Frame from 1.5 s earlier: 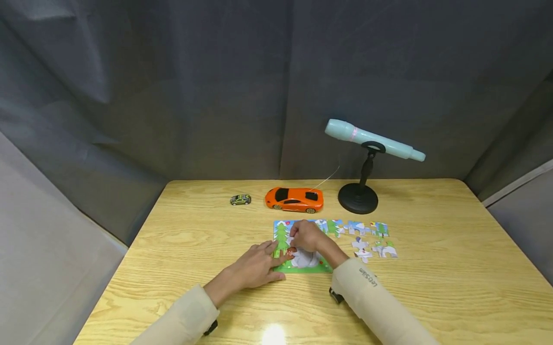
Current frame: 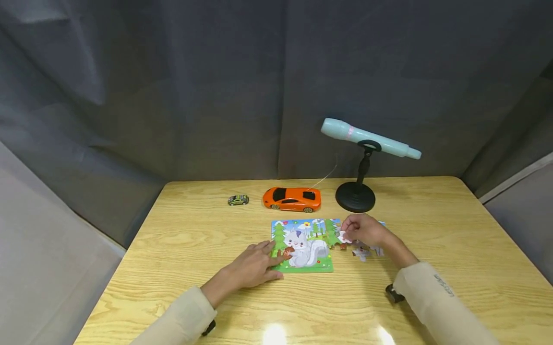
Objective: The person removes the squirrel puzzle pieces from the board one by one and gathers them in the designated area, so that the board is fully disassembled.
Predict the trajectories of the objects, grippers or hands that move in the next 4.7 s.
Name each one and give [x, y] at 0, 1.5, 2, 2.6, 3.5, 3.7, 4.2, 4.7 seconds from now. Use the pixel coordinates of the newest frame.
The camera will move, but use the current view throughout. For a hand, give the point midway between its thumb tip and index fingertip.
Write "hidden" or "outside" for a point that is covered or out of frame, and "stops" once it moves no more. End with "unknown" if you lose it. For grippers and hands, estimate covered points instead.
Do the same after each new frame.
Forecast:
green corner puzzle piece with white tail: [323, 264] [323, 264] [323, 264] [321, 264] [324, 258] [337, 259] [373, 264] [392, 272]
left hand: [294, 263] [299, 261] [307, 272] unknown
right hand: [350, 231] [332, 238] [323, 248] [323, 247] [331, 241] [344, 242] [376, 247] [393, 256]

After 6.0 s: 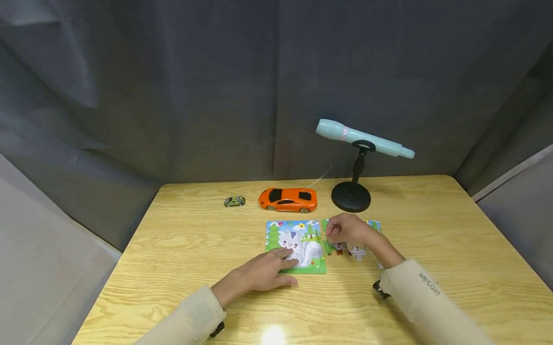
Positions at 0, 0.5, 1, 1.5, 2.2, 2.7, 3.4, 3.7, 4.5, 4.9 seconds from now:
white squirrel body puzzle piece: [301, 261] [301, 261] [297, 261] [297, 261] [319, 256] [353, 259] [362, 271] stops
left hand: [305, 268] [292, 270] stops
right hand: [335, 237] [309, 247] [304, 253] [306, 252] [329, 245] [361, 249] [369, 261] [365, 254] [304, 244] [291, 248]

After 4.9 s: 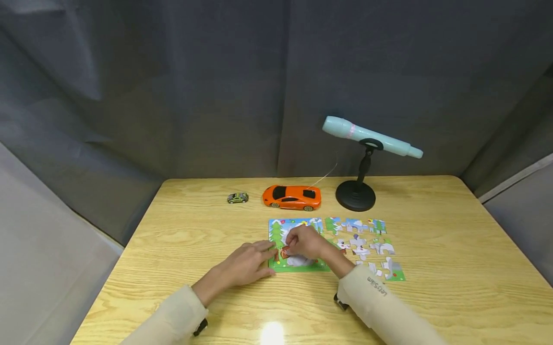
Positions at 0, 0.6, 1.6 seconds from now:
puzzle piece with brown pinecone: [282, 262] [282, 261] [301, 259]
right hand: [295, 247] [291, 249] [311, 244]

